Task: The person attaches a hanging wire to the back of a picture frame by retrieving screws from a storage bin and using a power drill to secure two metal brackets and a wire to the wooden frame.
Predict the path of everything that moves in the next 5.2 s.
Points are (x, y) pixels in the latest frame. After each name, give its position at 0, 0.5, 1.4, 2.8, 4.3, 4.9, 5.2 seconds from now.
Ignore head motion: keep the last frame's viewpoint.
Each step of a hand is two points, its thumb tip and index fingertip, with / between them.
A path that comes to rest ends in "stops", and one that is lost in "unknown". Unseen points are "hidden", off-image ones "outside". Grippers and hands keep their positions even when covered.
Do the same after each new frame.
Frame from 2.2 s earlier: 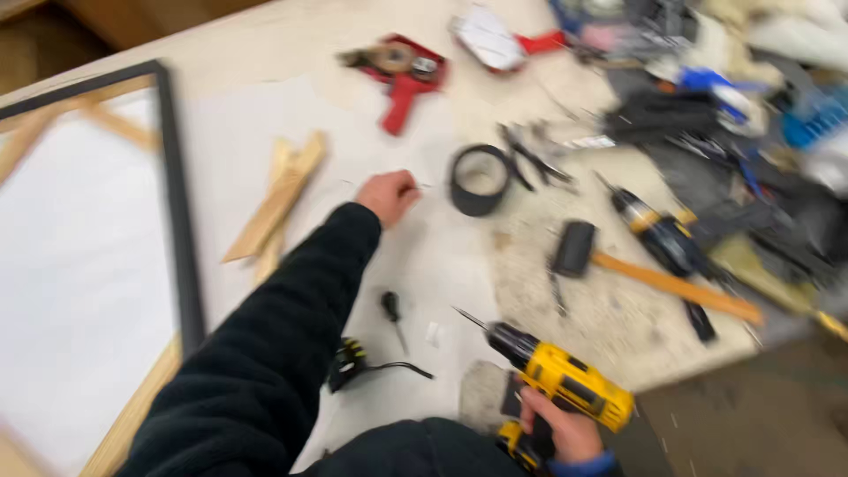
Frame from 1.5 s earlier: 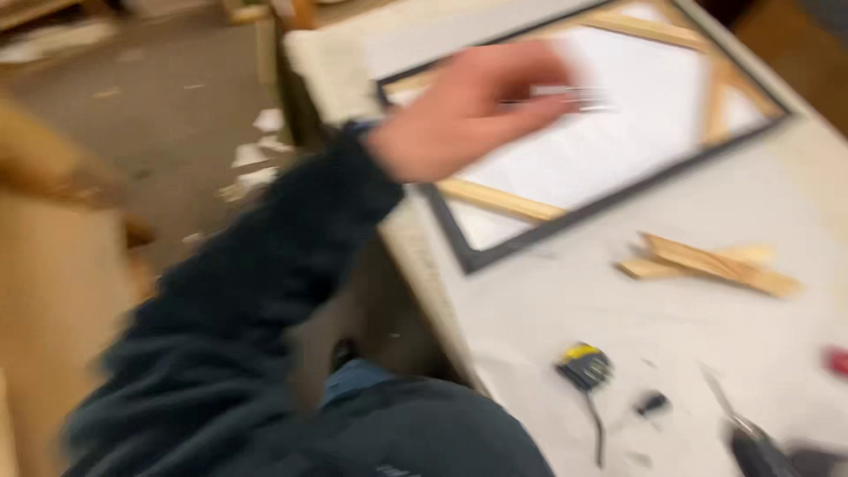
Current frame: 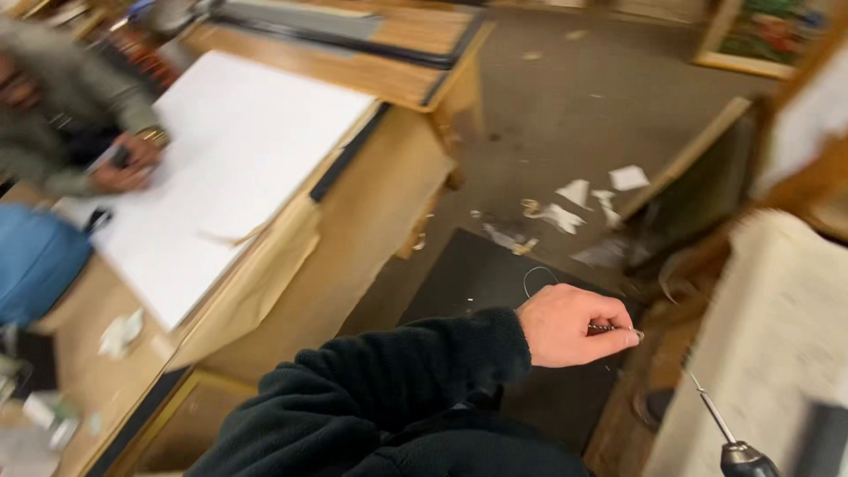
yellow cordless drill: outside (673, 401) (671, 430) outside outside outside outside
hanging wire with metal brackets: (616, 329) (521, 247) (571, 266) outside outside outside outside
left hand: (629, 337)/(624, 332) (522, 251)/(521, 256) (578, 272)/(577, 274) outside outside outside outside

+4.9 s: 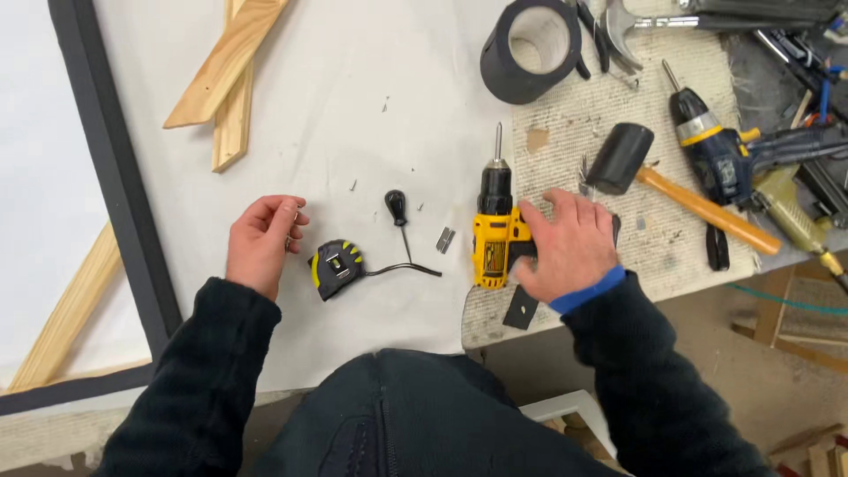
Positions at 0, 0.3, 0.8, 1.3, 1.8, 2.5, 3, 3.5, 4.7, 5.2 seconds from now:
hanging wire with metal brackets: (292, 264) (318, 230) (312, 223) (316, 226) (321, 227) (327, 224) (311, 213) (298, 203) hidden hidden
black-handled awl: (398, 213) (398, 213) (398, 213) (398, 213) (398, 213) (398, 213) (420, 212) (370, 235) (370, 235) hidden
left hand: (296, 199)/(303, 197) (317, 208)/(315, 200) (309, 217)/(312, 201) (312, 224)/(310, 207) (321, 230)/(320, 214) (328, 219)/(330, 213) (315, 214)/(322, 195) (317, 239)/(309, 235) (387, 175)/(387, 163) (734, 344)/(730, 337)
right hand: (520, 250)/(513, 197) (349, 207)/(337, 203) (325, 225)/(325, 222) (330, 222)/(331, 222) (327, 231)/(333, 227) (345, 236)/(354, 226) (433, 211)/(425, 197) (425, 218)/(429, 211) (601, 456)/(601, 449) outside

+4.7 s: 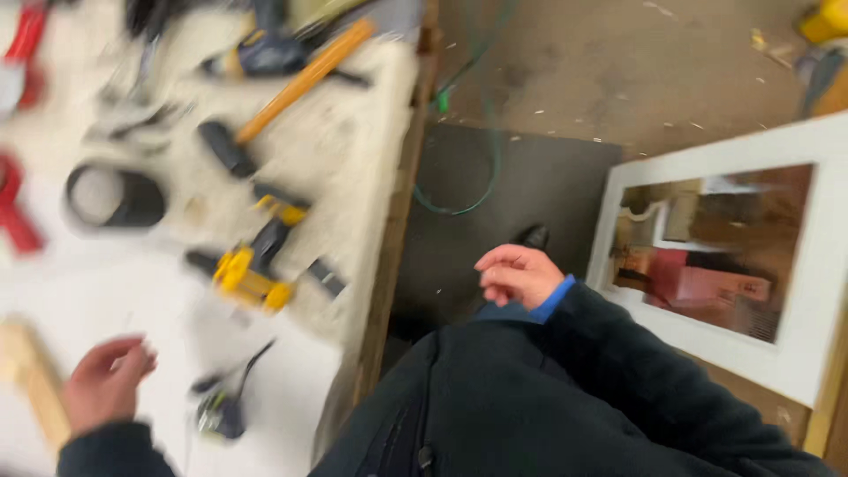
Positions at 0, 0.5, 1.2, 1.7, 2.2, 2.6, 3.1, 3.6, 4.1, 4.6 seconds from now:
left hand: (143, 355)/(142, 348) (467, 82)/(467, 79) outside outside outside outside outside outside outside outside
right hand: (475, 275)/(471, 270) (758, 162)/(762, 180) (631, 179)/(621, 194) (678, 85)/(659, 85) outside outside outside outside outside outside

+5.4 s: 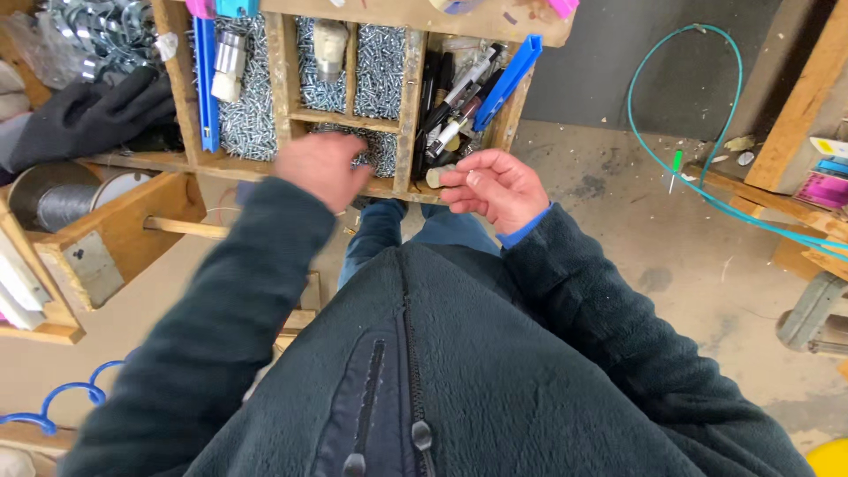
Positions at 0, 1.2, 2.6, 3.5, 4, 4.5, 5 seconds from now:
small silver screw: hidden (396, 180) hidden outside stops
small silver screw: hidden (390, 178) hidden outside stops
left hand: (364, 160)/(358, 152) (390, 200)/(394, 190) outside unknown
right hand: (466, 177)/(457, 164) (416, 166)/(383, 176) outside unknown

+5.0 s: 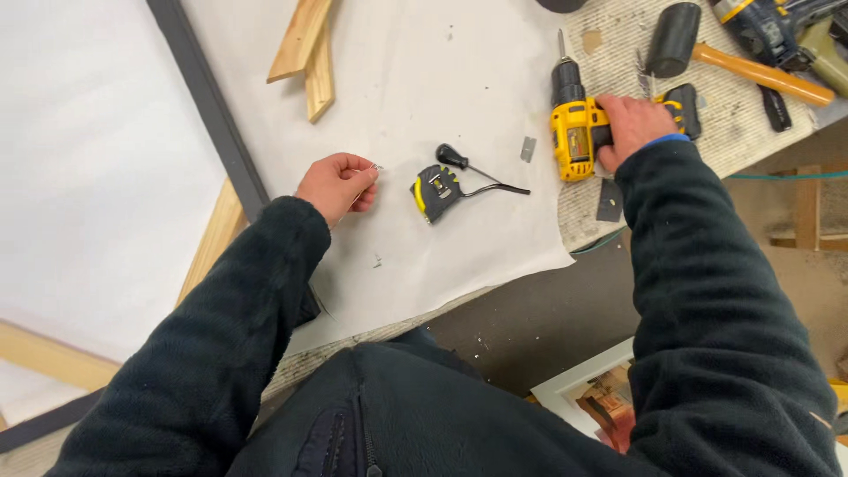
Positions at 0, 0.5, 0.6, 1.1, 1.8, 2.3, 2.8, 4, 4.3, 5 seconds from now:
yellow cordless drill: (578, 126) (603, 241) (570, 281) (516, 313) (503, 319) (520, 332) (513, 317) (440, 338) (360, 352) (318, 345)
hanging wire with metal brackets: (371, 170) (345, 203) (345, 203) (345, 203) (345, 203) (345, 203) (371, 187) (327, 288) (244, 306) (199, 250)
small silver screw: (376, 266) (379, 267) (379, 267) (383, 268) (374, 287) (405, 274) (405, 243) (342, 253) (255, 267) (245, 229)
left hand: (373, 175)/(370, 173) (384, 274)/(370, 262) (381, 274)/(370, 265) (377, 275)/(380, 265) (368, 285)/(373, 278) (377, 253)/(378, 240) (371, 194)/(360, 192) (344, 266)/(331, 252) (260, 279)/(256, 273) (224, 240)/(224, 244)
right hand: (602, 151)/(598, 96) (554, 248)/(552, 263) (527, 288)/(521, 300) (478, 327)/(476, 342) (475, 335)/(471, 339) (478, 346)/(477, 350) (471, 328)/(468, 335) (423, 360)/(434, 316) (370, 394)/(367, 316) (303, 348)/(325, 309)

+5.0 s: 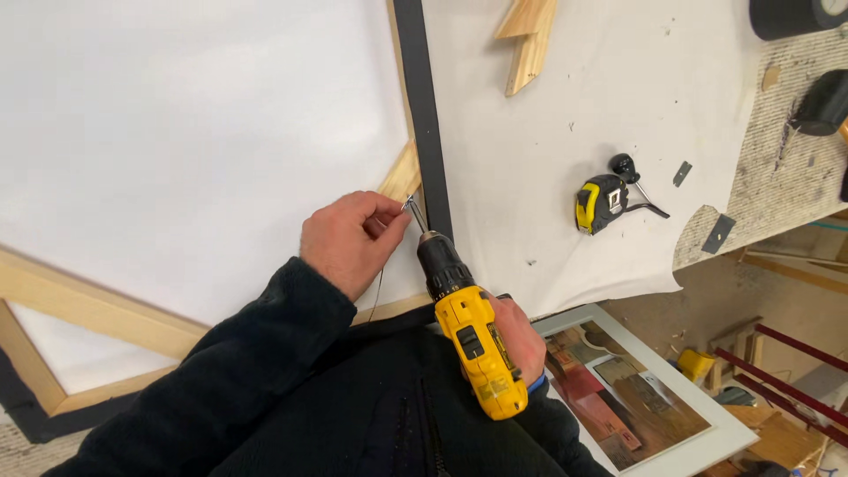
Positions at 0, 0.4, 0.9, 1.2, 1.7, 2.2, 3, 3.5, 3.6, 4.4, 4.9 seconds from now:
yellow cordless drill: (470, 338) (476, 336) (473, 365) (482, 365) (488, 340) (487, 328) (434, 394) (470, 388) (486, 392) (429, 402) (378, 424)
hanging wire with metal brackets: (395, 232) (401, 219) (380, 295) (385, 306) (386, 268) (373, 267) (329, 331) (350, 349) (358, 364) (298, 376) (242, 380)
small silver screw: (409, 200) (412, 191) (391, 257) (394, 267) (398, 242) (382, 236) (337, 289) (358, 302) (366, 318) (304, 343) (252, 346)
left hand: (405, 217)/(399, 220) (408, 209)/(404, 210) (390, 278)/(387, 277) (393, 287)/(390, 290) (399, 259)/(388, 257) (372, 267)/(370, 267) (338, 311)/(335, 306) (362, 327)/(357, 320) (365, 344)/(362, 334) (303, 375)/(298, 359) (247, 376)/(247, 368)
right hand: (448, 336)/(467, 297) (449, 332)/(482, 285) (465, 364)/(469, 324) (476, 371)/(473, 328) (481, 360)/(481, 310) (484, 340)/(477, 291) (432, 395)/(430, 352) (464, 383)/(454, 343) (475, 392)/(461, 350) (421, 392)/(408, 362) (371, 412)/(358, 375)

